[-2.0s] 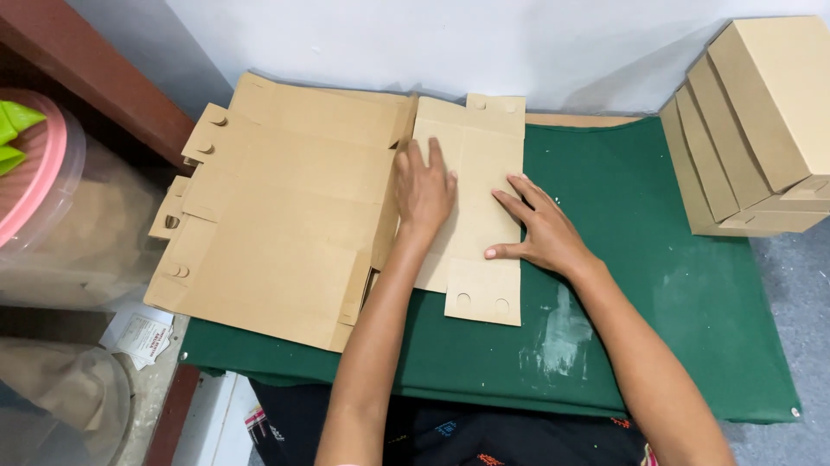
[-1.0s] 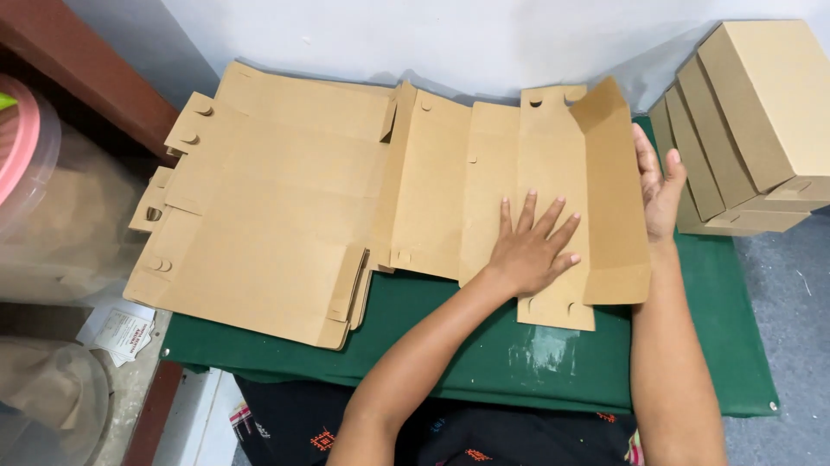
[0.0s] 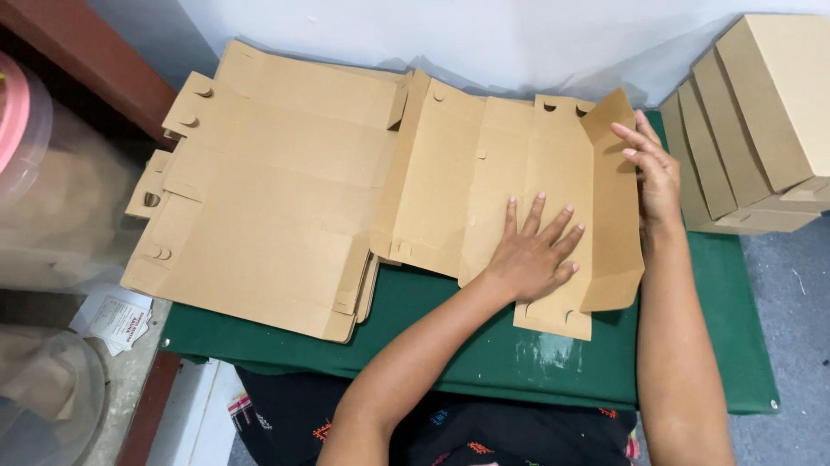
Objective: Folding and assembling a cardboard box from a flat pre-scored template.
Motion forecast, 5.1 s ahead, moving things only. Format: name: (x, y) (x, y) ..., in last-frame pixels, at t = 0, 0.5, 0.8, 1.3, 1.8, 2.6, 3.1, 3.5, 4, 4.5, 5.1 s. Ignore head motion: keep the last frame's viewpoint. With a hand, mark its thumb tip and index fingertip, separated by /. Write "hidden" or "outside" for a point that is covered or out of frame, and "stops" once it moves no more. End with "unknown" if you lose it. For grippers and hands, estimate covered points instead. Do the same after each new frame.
left hand: (579, 264)/(582, 225) (579, 263)/(582, 223) (567, 249)/(573, 214) (573, 246)/(561, 210) (575, 248)/(558, 214) (570, 248)/(549, 211) (560, 242)/(543, 208) (561, 243)/(545, 209) (573, 234)/(541, 208) (524, 225)/(516, 196) (522, 220)/(515, 190)
right hand: (626, 153)/(615, 128) (641, 110)/(627, 117) (642, 103)/(613, 93) (623, 145)/(598, 134) (545, 187)/(540, 181) (553, 195)/(560, 174) (546, 201)/(557, 171) (533, 171)/(562, 143) (593, 152)/(599, 134) (634, 160)/(633, 140) (521, 218)/(526, 185)

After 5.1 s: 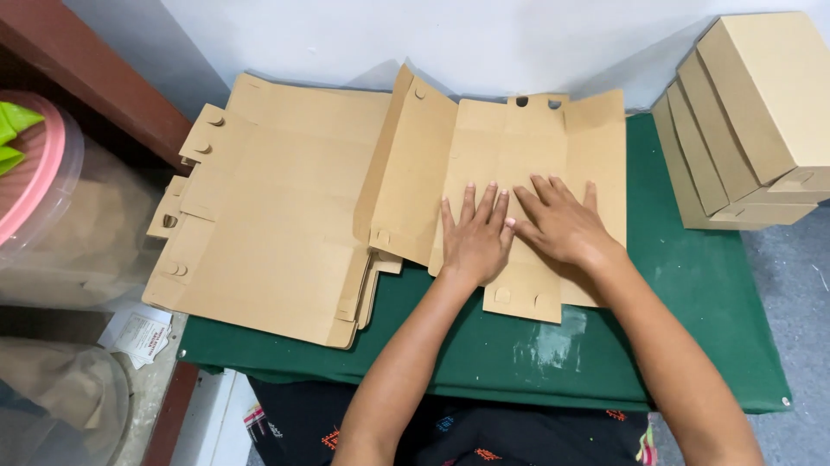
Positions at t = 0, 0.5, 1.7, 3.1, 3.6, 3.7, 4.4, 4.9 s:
flat pre-scored cardboard box template: (499, 197) (500, 201) (523, 205) (530, 207) (525, 206) (524, 205) (543, 200) (562, 197)
left hand: (511, 224)/(504, 196) (408, 198)/(385, 144) (506, 243)/(497, 201) (494, 190)/(468, 165) (491, 181)/(464, 168) (489, 175)/(462, 164) (444, 207)/(427, 170) (425, 220)/(415, 181)
right hand: (511, 222)/(516, 191) (522, 224)/(519, 196) (528, 178)/(544, 154) (523, 188)/(535, 164) (528, 187)/(538, 166) (528, 187)/(536, 167) (436, 215)/(430, 172) (440, 212)/(444, 178)

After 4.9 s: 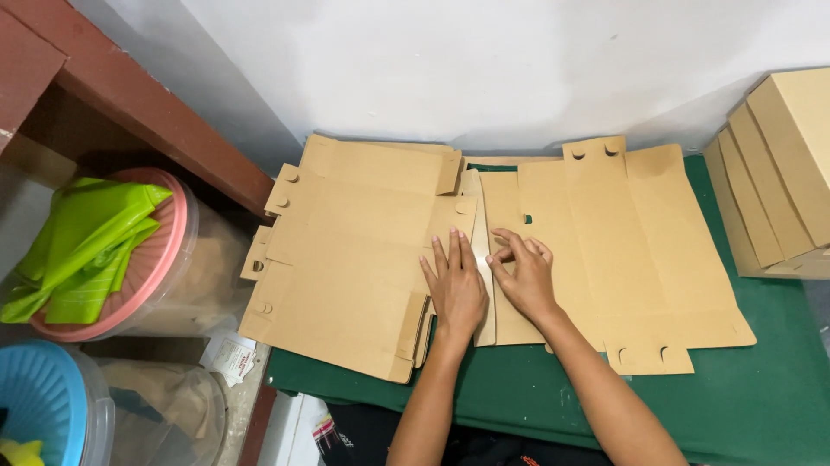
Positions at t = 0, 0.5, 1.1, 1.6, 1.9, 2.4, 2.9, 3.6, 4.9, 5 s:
flat pre-scored cardboard box template: (603, 255) (609, 261) (594, 260) (592, 263) (596, 265) (600, 260) (588, 267) (590, 276) stops
left hand: (474, 272)/(464, 237) (461, 275)/(465, 242) (475, 274)/(469, 246) (475, 272)/(469, 246) (476, 271)/(469, 246) (491, 265)/(470, 273) (469, 258)/(463, 271) (551, 289)/(546, 269) (568, 250)/(549, 215) (567, 250)/(549, 214)
right hand: (486, 263)/(490, 233) (512, 245)/(515, 228) (474, 230)/(474, 205) (493, 254)/(520, 225) (500, 253)/(525, 224) (505, 245)/(528, 214) (509, 257)/(510, 230) (597, 223)/(582, 213) (570, 236)/(563, 215) (569, 237)/(564, 215)

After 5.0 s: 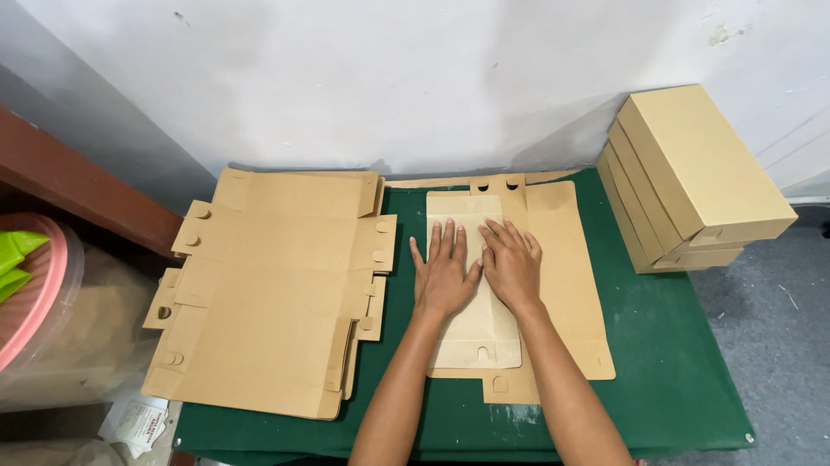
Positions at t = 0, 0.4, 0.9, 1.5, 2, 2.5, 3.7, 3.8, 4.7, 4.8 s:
flat pre-scored cardboard box template: (512, 287) (513, 288) (514, 290) (507, 290) (486, 292) (487, 283) (498, 284) (503, 286) (463, 271) (464, 272)
left hand: (482, 262)/(464, 230) (479, 262)/(462, 232) (482, 265)/(464, 234) (491, 274)/(476, 237) (496, 276)/(496, 248) (495, 278)/(488, 253) (514, 298)/(469, 242) (518, 307)/(472, 241) (350, 289)/(359, 227) (375, 272)/(382, 250)
right hand: (485, 250)/(479, 230) (484, 249)/(478, 230) (486, 251)/(479, 232) (557, 254)/(566, 233) (504, 271)/(500, 268) (488, 213)/(493, 191) (545, 285)/(556, 234) (542, 279)/(565, 242) (546, 265)/(570, 226) (547, 270)/(542, 245)

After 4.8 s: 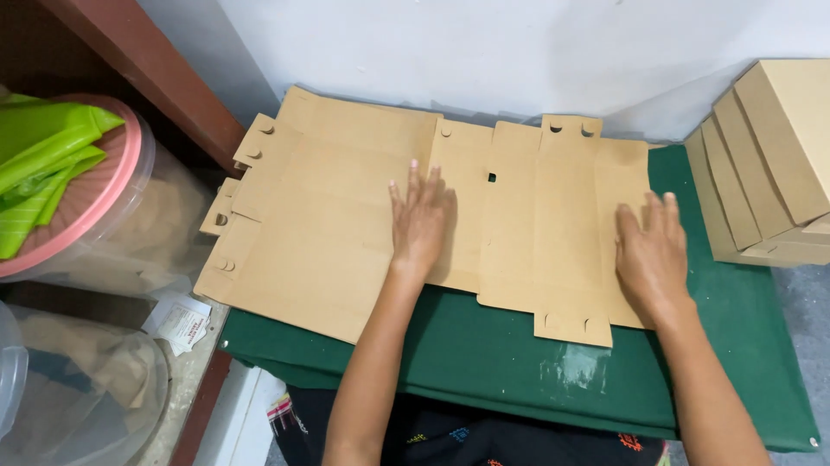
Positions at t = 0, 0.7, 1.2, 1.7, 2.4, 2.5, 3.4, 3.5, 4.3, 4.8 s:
flat pre-scored cardboard box template: (532, 227) (531, 224) (528, 221) (529, 222) (534, 224) (538, 222) (546, 210) stops
left hand: (437, 214)/(447, 193) (417, 253)/(420, 216) (409, 292)/(406, 257) (416, 258)/(419, 231) (436, 258)/(428, 228) (439, 259)/(426, 228) (517, 247)/(500, 255) (516, 276)/(505, 256) (519, 272)/(519, 267) (551, 318)/(543, 278)
right hand: (624, 237)/(624, 210) (446, 286)/(437, 262) (455, 264)/(460, 248) (445, 272)/(417, 263) (467, 266)/(452, 273) (480, 271)/(462, 275) (538, 272)/(539, 268) (538, 275)/(543, 262) (547, 268)/(545, 244) (562, 257)/(561, 234)

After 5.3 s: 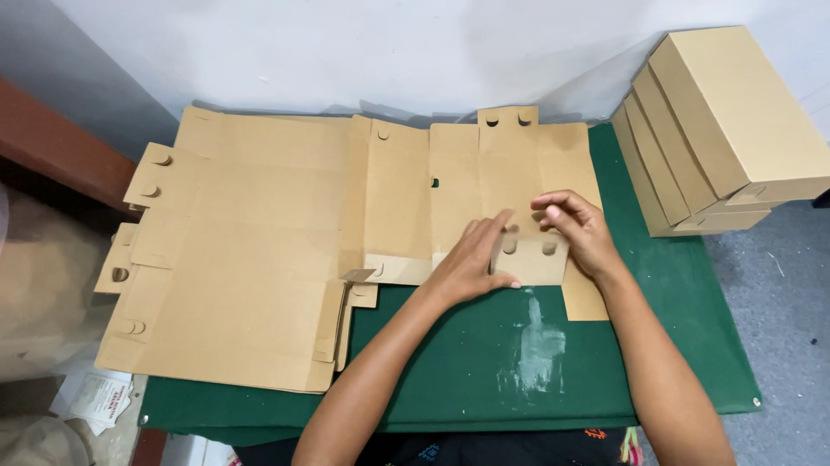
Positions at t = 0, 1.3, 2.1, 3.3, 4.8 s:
left hand: (516, 289)/(514, 211) (533, 272)/(531, 276) (558, 278)/(555, 266) (562, 277)/(561, 263) (563, 285)/(558, 262)
right hand: (547, 208)/(538, 198) (548, 258)/(547, 250) (569, 235)/(569, 235) (577, 289)/(582, 259) (570, 245)/(575, 245)

